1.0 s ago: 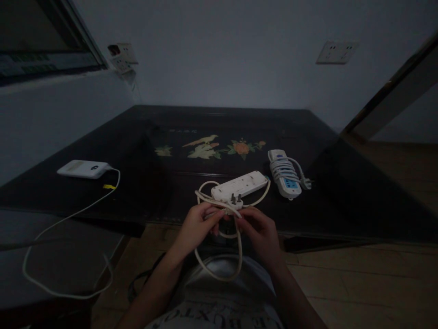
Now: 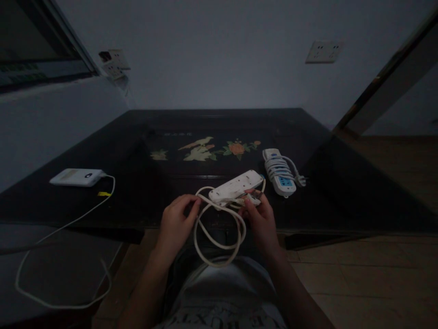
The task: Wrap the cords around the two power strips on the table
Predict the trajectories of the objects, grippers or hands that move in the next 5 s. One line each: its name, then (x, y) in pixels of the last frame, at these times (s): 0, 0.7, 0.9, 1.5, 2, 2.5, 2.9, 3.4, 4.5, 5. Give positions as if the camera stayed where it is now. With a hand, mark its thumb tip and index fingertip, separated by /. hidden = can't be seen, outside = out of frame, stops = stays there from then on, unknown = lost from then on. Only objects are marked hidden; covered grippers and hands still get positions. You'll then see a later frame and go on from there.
white Philips power strip with cord: (235, 187) (238, 187) (237, 186) (228, 178) (215, 165) (201, 161) (187, 158) (156, 147) (89, 135) (94, 131)
left hand: (201, 201)/(205, 203) (237, 197)/(237, 185) (233, 195)/(235, 184) (219, 192)/(223, 178) (201, 172)/(205, 164) (195, 177)/(201, 162) (186, 181)/(192, 159) (162, 172)/(170, 151) (115, 149)/(112, 135) unknown
right hand: (245, 199)/(246, 193) (255, 216)/(255, 208) (269, 207)/(267, 200) unknown

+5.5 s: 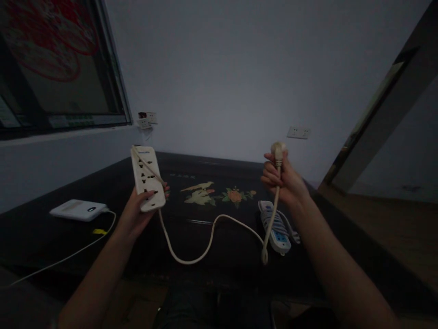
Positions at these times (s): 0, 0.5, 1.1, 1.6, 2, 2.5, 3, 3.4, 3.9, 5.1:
white Philips power strip with cord: (148, 177) (159, 184) (180, 193) (200, 215) (213, 227) (213, 237) (205, 242) (200, 247) (205, 242) (192, 251)
left hand: (157, 194)/(152, 176) (166, 203)/(166, 184) (180, 211)/(182, 190) (201, 229)/(194, 211) (214, 243)/(205, 220) (213, 241)/(203, 221) (201, 233)/(198, 218) (203, 246)/(200, 221) (206, 249)/(200, 222) (188, 259)/(199, 231)

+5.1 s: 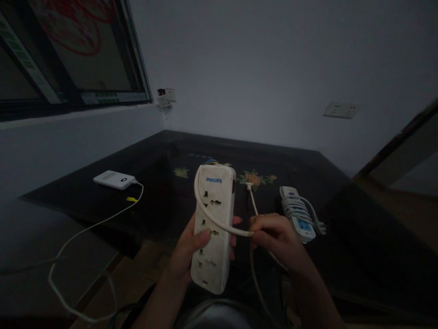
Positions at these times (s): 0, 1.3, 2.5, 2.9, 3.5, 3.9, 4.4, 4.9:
white Philips power strip with cord: (214, 228) (194, 228) (202, 233) (236, 246) (223, 215) (213, 201) (208, 204) (200, 195)
left hand: (210, 234)/(220, 209) (180, 239)/(211, 231) (187, 248)/(218, 247) unknown
right hand: (251, 233)/(253, 249) (286, 191)/(283, 212) (257, 177)/(262, 196) (225, 191)/(238, 198) (224, 186)/(233, 198) (222, 193)/(228, 208) (221, 194)/(221, 207) (255, 197)/(249, 200)

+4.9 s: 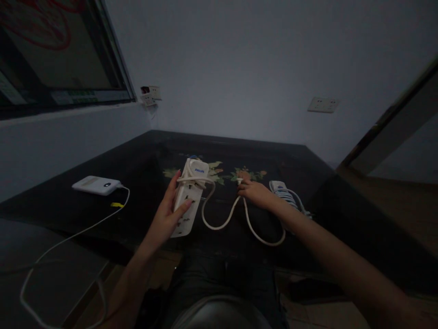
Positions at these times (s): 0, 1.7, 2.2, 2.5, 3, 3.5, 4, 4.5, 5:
white Philips power strip with cord: (189, 196) (137, 158) (147, 164) (167, 160) (194, 156) (203, 166) (201, 171) (199, 175) (200, 181)
left hand: (191, 199)/(176, 172) (139, 158)/(128, 141) (146, 163)/(140, 142) (165, 163)/(157, 135) (191, 166)/(177, 127) (204, 172)/(198, 146) (204, 176)/(199, 152) (195, 179)/(201, 154) (189, 191)/(201, 155)

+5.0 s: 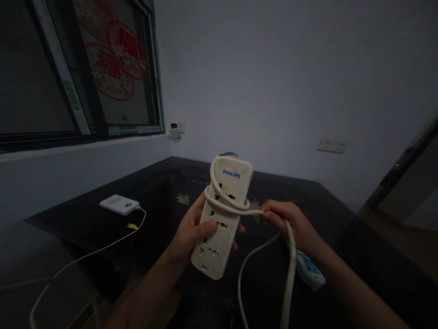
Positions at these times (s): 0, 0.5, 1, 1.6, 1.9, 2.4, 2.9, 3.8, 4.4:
white Philips power strip with cord: (222, 216) (227, 221) (231, 238) (222, 239) (198, 223) (204, 216) (225, 232) (223, 254) (205, 219)
left hand: (217, 226)/(224, 192) (216, 220)/(231, 211) (215, 237)/(237, 252) (214, 244)/(238, 233) (193, 232)/(213, 210) (198, 228)/(212, 216) (218, 241)/(231, 214) (213, 265)/(229, 239) (207, 224)/(208, 205)
right hand: (259, 211)/(264, 224) (261, 227)/(260, 232) (251, 234)/(256, 239) (254, 208)/(251, 208) (267, 206)/(266, 213) (269, 212)/(264, 208) (269, 221)/(264, 220) (227, 212)/(228, 210) (221, 221)/(225, 224)

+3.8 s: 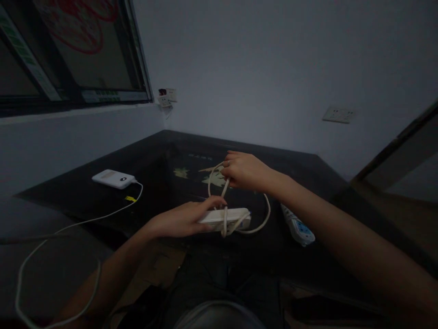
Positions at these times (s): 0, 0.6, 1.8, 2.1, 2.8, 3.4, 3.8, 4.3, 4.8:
white Philips power strip with cord: (222, 219) (203, 188) (204, 176) (204, 170) (221, 197) (231, 204) (226, 204) (220, 198) (241, 241)
left hand: (212, 230)/(228, 206) (205, 193)/(206, 175) (204, 180)/(205, 164) (205, 173)/(204, 156) (218, 191)/(225, 180) (225, 195)/(241, 205) (217, 194)/(233, 215) (211, 199)/(223, 203) (223, 258)/(245, 235)
right hand: (226, 180)/(227, 179) (220, 189)/(224, 192) (233, 193)/(233, 203) (244, 183)/(242, 190) (246, 203)/(240, 208) (247, 208)/(239, 218) (244, 211)/(248, 223) (248, 213)/(245, 227) (229, 213)/(233, 213)

